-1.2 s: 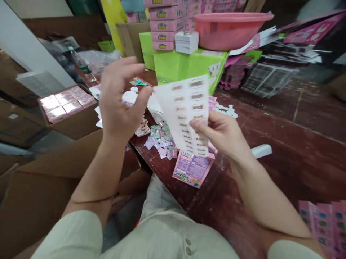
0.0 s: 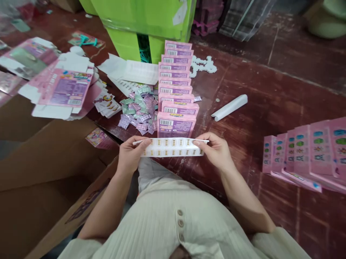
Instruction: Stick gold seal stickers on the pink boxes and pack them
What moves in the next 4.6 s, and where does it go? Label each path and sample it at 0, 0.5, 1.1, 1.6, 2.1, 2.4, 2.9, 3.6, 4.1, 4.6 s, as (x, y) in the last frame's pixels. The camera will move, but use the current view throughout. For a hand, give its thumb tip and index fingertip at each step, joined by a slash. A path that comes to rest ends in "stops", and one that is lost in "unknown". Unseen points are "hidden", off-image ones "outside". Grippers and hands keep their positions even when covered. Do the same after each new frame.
sheet of gold seal stickers: (172, 147) (178, 147) (182, 155) (183, 154) (179, 150) (175, 148) (162, 148) (160, 132) (158, 125) (160, 116)
left hand: (150, 140)/(146, 141) (155, 142)/(152, 142) (169, 143)/(165, 143) (174, 149)/(171, 141) (162, 139)/(161, 143) (157, 146)/(153, 144) (144, 143)/(142, 142) (141, 126)/(138, 127) (141, 118)/(138, 120) (143, 110)/(140, 113)
right hand: (193, 140)/(195, 142) (198, 142)/(200, 135) (184, 148)/(186, 150) (183, 154)/(187, 147) (189, 149)/(190, 141) (200, 145)/(202, 147) (199, 125)/(199, 125) (183, 117)/(179, 117) (180, 104)/(180, 101) (176, 93)/(177, 96)

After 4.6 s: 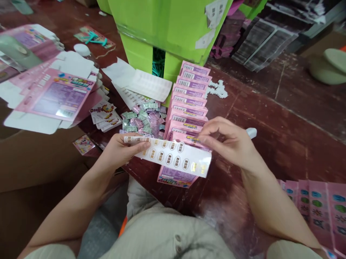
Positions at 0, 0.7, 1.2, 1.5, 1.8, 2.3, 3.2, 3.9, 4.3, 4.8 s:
sheet of gold seal stickers: (170, 155) (177, 143) (180, 141) (183, 138) (187, 134) (187, 131) (186, 120) (196, 111) (193, 112) (197, 105)
left hand: (152, 145)/(147, 145) (161, 133)/(157, 133) (165, 131)/(162, 131) (168, 127)/(166, 126) (172, 126)/(170, 123) (170, 119)/(169, 121) (160, 102)/(163, 113) (175, 98)/(169, 111) (173, 96)/(174, 103) (180, 88)/(177, 101)
right hand: (198, 137)/(198, 138) (191, 135)/(189, 128) (191, 116)/(194, 118) (191, 115)/(191, 114) (187, 125)/(185, 121) (190, 105)/(192, 103) (190, 96)/(192, 93) (191, 82)/(194, 84) (191, 86)/(190, 85) (183, 88)/(183, 91)

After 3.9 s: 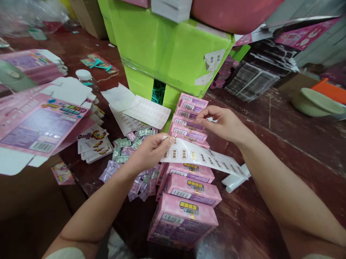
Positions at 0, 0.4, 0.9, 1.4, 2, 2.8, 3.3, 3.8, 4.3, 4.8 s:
sheet of gold seal stickers: (200, 156) (197, 156) (202, 150) (201, 139) (202, 137) (198, 129) (193, 129) (193, 129) (198, 133) (194, 130)
left hand: (177, 139)/(169, 151) (174, 135)/(175, 140) (182, 129)/(178, 140) (184, 121)/(183, 130) (189, 114)/(184, 129) (178, 107)/(176, 120) (173, 107)/(169, 117) (169, 106)/(166, 114) (171, 107)/(167, 117) (172, 107)/(167, 118)
right hand: (194, 122)/(197, 122) (192, 120)/(191, 118) (186, 133)/(186, 132) (193, 113)/(194, 107) (189, 118)/(191, 119) (199, 104)/(198, 104) (208, 130)/(204, 125) (213, 123)/(212, 126) (211, 126)/(201, 119) (207, 127)/(204, 127)

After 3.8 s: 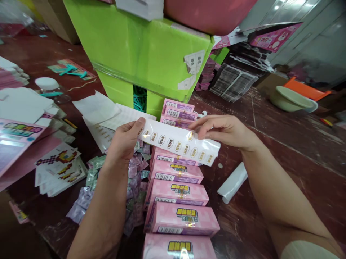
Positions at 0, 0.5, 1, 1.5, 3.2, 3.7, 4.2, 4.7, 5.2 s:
row of ten pink boxes: (177, 171) (177, 171) (177, 171) (177, 171) (177, 171) (170, 180) (204, 234) outside (192, 196)
sheet of gold seal stickers: (178, 142) (185, 146) (180, 142) (176, 142) (172, 137) (162, 202) outside hidden hidden
left hand: (148, 116)/(147, 125) (151, 117)/(149, 128) (152, 118)/(149, 129) (151, 117)/(149, 126) (145, 98)/(154, 107) unknown
right hand: (201, 135)/(200, 138) (198, 140)/(186, 131) (194, 139)/(191, 138) (191, 137)/(189, 137) (191, 115)/(189, 113) (182, 115)/(191, 120) (299, 183)/(276, 191) outside/(282, 248) (212, 120)/(193, 122)

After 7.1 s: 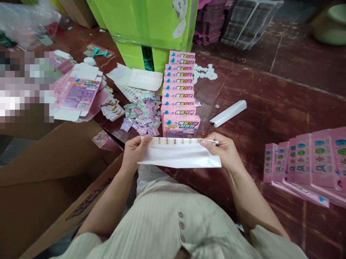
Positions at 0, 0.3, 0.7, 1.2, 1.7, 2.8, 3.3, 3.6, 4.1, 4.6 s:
sheet of gold seal stickers: (181, 153) (177, 152) (181, 152) (178, 150) (173, 148) (161, 143) (158, 144) (157, 144) (158, 138) (157, 132)
left hand: (151, 137)/(151, 144) (165, 147)/(161, 147) (169, 148)/(169, 144) (157, 140)/(155, 143) (152, 137)/(149, 139) (141, 135)/(140, 134) (137, 134)/(135, 136) (135, 134)/(134, 136) (137, 128)/(136, 131) (139, 121)/(138, 126)
right hand: (200, 141)/(205, 146) (201, 144)/(201, 132) (187, 148)/(192, 148) (200, 146)/(203, 143) (206, 136)/(204, 141) (191, 134)/(196, 136) (191, 131)/(191, 128) (186, 124)/(189, 126) (182, 118)/(180, 118) (176, 109)/(178, 107)

